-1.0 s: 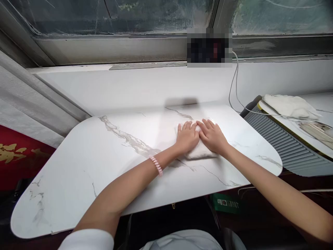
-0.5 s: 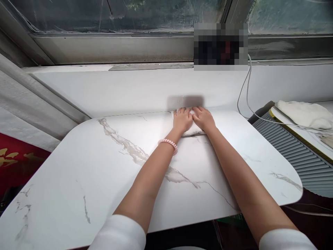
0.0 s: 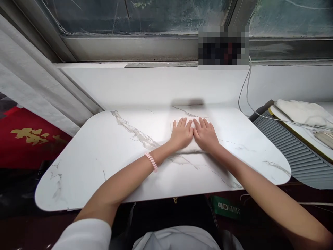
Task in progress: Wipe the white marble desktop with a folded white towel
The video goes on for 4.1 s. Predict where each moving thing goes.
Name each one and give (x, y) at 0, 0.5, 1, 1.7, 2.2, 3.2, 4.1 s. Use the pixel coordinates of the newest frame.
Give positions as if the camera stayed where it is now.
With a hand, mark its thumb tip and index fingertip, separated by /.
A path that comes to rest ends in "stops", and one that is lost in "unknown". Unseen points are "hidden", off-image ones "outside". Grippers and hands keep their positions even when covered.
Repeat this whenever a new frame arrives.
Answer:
folded white towel: (193, 138) (183, 171) (172, 122) (160, 140) (145, 178) (137, 119) (87, 181)
left hand: (191, 128)/(191, 121) (181, 160)/(182, 146) (168, 111)/(171, 107) (159, 129)/(160, 121) (143, 165)/(147, 150) (135, 112)/(137, 107) (80, 171)/(91, 155)
right hand: (195, 128)/(194, 120) (185, 160)/(183, 145) (173, 112)/(171, 109) (163, 131)/(160, 124) (146, 174)/(140, 159) (139, 113)/(140, 108) (75, 184)/(84, 162)

